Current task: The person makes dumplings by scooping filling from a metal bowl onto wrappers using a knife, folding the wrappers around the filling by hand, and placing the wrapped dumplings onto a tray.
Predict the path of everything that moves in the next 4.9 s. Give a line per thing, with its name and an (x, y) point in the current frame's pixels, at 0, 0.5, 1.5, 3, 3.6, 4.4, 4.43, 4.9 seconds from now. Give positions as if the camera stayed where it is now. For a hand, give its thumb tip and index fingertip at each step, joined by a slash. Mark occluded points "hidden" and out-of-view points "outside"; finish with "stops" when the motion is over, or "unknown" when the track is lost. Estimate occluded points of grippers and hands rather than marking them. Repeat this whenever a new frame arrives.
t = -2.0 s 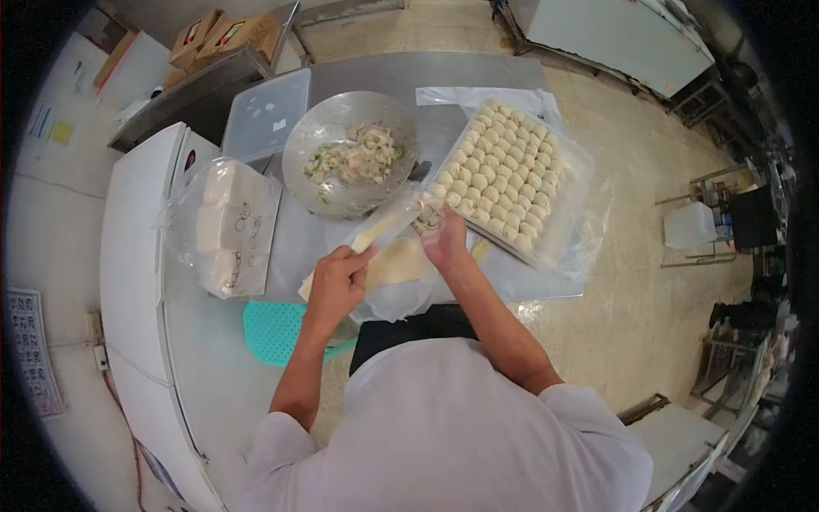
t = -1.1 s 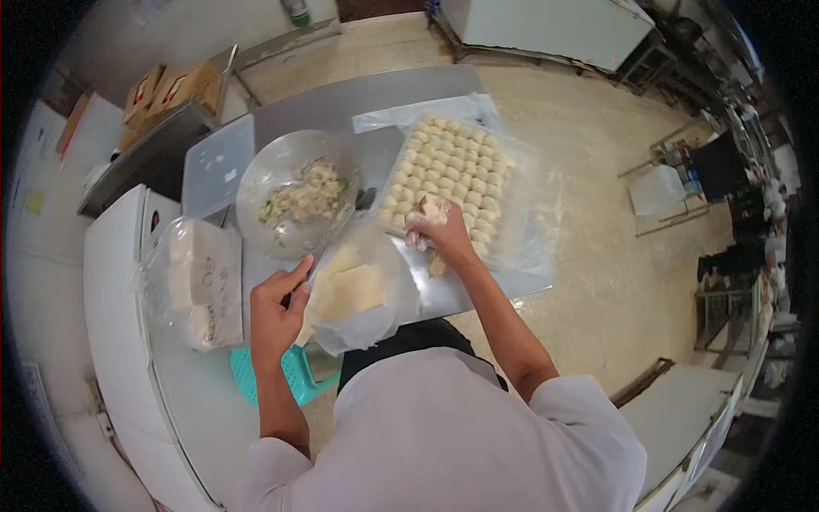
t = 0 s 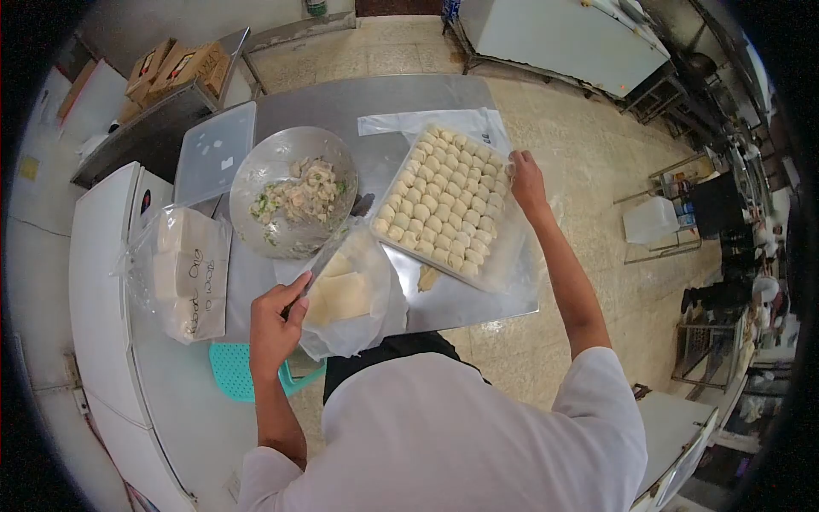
metal knife: (322, 259) (328, 258) (356, 202) (290, 224) (263, 280) (271, 210) (273, 209) (293, 241)
dumpling wrapper: hidden hidden hidden (331, 304) (333, 285) (363, 270) (362, 268) (348, 251)
left hand: (306, 303)/(308, 273) (310, 304)/(311, 277) (378, 228)/(374, 210) (292, 257)/(282, 244) (264, 317)/(260, 303) (262, 235)/(263, 231) (264, 235)/(265, 231) (270, 249)/(272, 244)
right hand: (515, 169)/(512, 157) (515, 176)/(518, 157) (540, 192)/(525, 181) (372, 301)/(367, 287) (342, 290)/(343, 284) (376, 260)/(362, 253) (372, 259)/(358, 252) (359, 234)/(348, 232)

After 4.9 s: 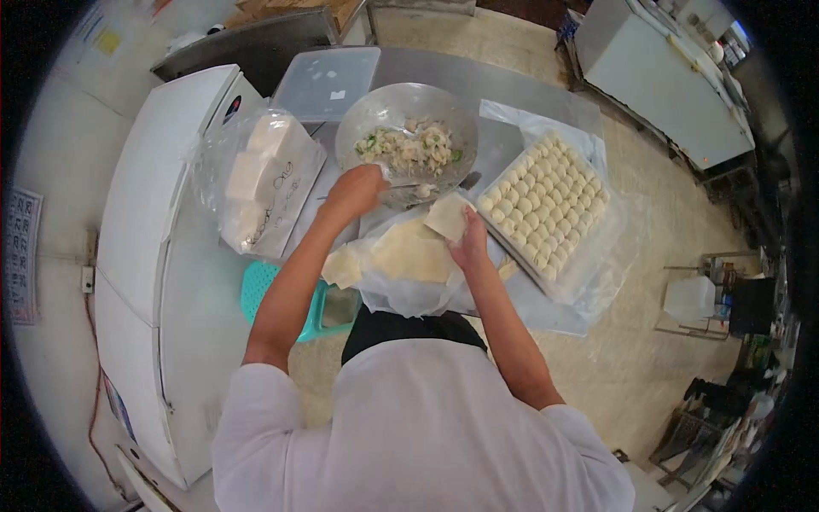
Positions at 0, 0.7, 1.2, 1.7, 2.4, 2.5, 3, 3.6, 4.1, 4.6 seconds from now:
metal knife: (401, 187) (420, 219) (428, 216) (436, 201) (459, 211) (457, 210) (417, 210) (358, 222) (407, 164) (398, 180)
dumpling wrapper: (449, 216) (464, 218) (473, 211) (507, 225) (576, 270) (570, 272) (564, 277) hidden hidden hidden
dumpling wrapper: hidden hidden hidden hidden hidden hidden (442, 260) (427, 267) (465, 237) (450, 229)
left hand: (374, 187)/(377, 183) (396, 249)/(409, 239) (407, 247)/(419, 236) (397, 232)/(415, 209) (420, 238)/(439, 220) (418, 237)/(436, 218) (384, 234)/(400, 212) (342, 250)/(347, 227) (393, 172)/(394, 172) (379, 193)/(376, 192)
right hand: (465, 204)/(453, 199) (483, 207)/(465, 193) (489, 210)/(477, 190) (493, 221)/(488, 223) (582, 278)/(579, 260) (576, 287)/(573, 263) (572, 286)/(570, 264) (425, 265)/(429, 261) (493, 226)/(472, 218) (469, 219)/(454, 216)

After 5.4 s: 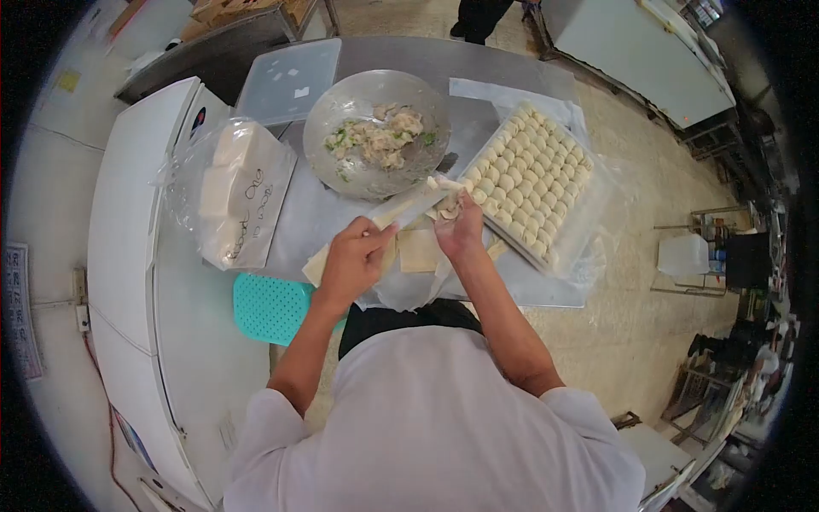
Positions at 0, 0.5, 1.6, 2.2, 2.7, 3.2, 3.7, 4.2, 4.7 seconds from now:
metal knife: (404, 209) (408, 206) (426, 206) (372, 209) (330, 228) (350, 176) (442, 202) (360, 173) (381, 174)
dumpling wrapper: (448, 202) (457, 194) (573, 240) hidden hidden hidden hidden hidden hidden
dumpling wrapper: (417, 251) (417, 251) (417, 251) (417, 251) (415, 251) (428, 248) (425, 233) (464, 231) (435, 205)
left hand: (386, 244)/(401, 228) (394, 243)/(412, 224) (390, 238)/(413, 213) (345, 243)/(358, 212) (316, 265)/(320, 237) (337, 202)/(344, 181) (431, 235)/(419, 231) (350, 202)/(354, 186) (362, 184)/(362, 179)
right hand: (461, 187)/(444, 176) (473, 192)/(454, 173) (571, 238)/(571, 225) (533, 260)/(525, 235) (417, 257)/(416, 247) (431, 244)/(431, 241) (435, 230)/(435, 231) (499, 213)/(467, 203) (454, 192)/(435, 186)

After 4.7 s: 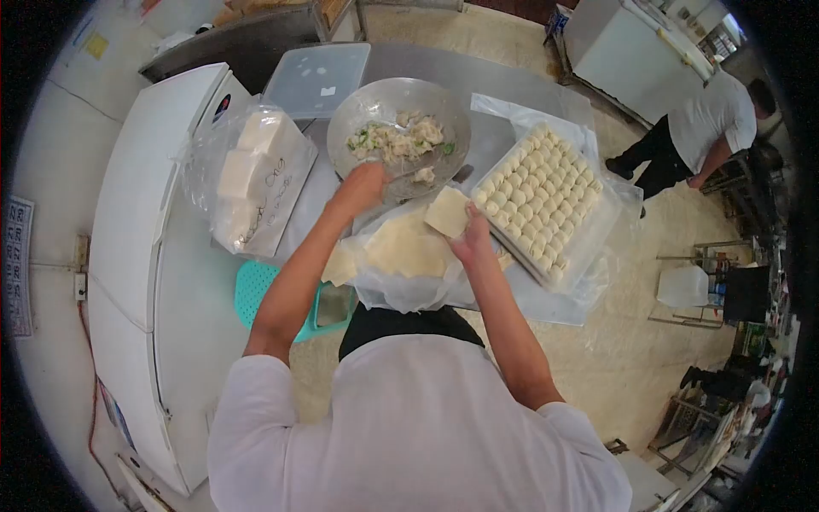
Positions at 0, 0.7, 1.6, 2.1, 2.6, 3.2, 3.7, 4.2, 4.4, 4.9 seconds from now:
metal knife: (401, 177) (424, 211) (425, 211) (404, 201) (394, 174) (382, 177) (409, 173) (372, 185) (345, 202) (333, 185)
dumpling wrapper: (449, 212) (472, 198) (468, 201) (458, 201) (426, 223) (625, 239) (576, 242) hidden hidden hidden
dumpling wrapper: hidden (423, 257) (423, 257) (423, 257) (423, 257) (423, 257) (423, 257) (423, 257) (423, 257) (433, 233)
left hand: (381, 184)/(382, 180) (406, 240)/(420, 228) (396, 247)/(416, 233) (401, 230)/(401, 214) (405, 230)/(396, 215) (393, 227)/(383, 220) (419, 221)/(408, 215) (382, 224)/(373, 221) (360, 232)/(352, 227) (325, 218)/(330, 205)
right hand: (468, 201)/(451, 194) (491, 190)/(473, 176) (455, 207)/(463, 183) (443, 193)/(443, 189) (411, 212)/(405, 204) (636, 220)/(627, 230) (583, 255)/(582, 231) (571, 255)/(567, 232) (450, 263)/(445, 251) (437, 230)/(434, 226)

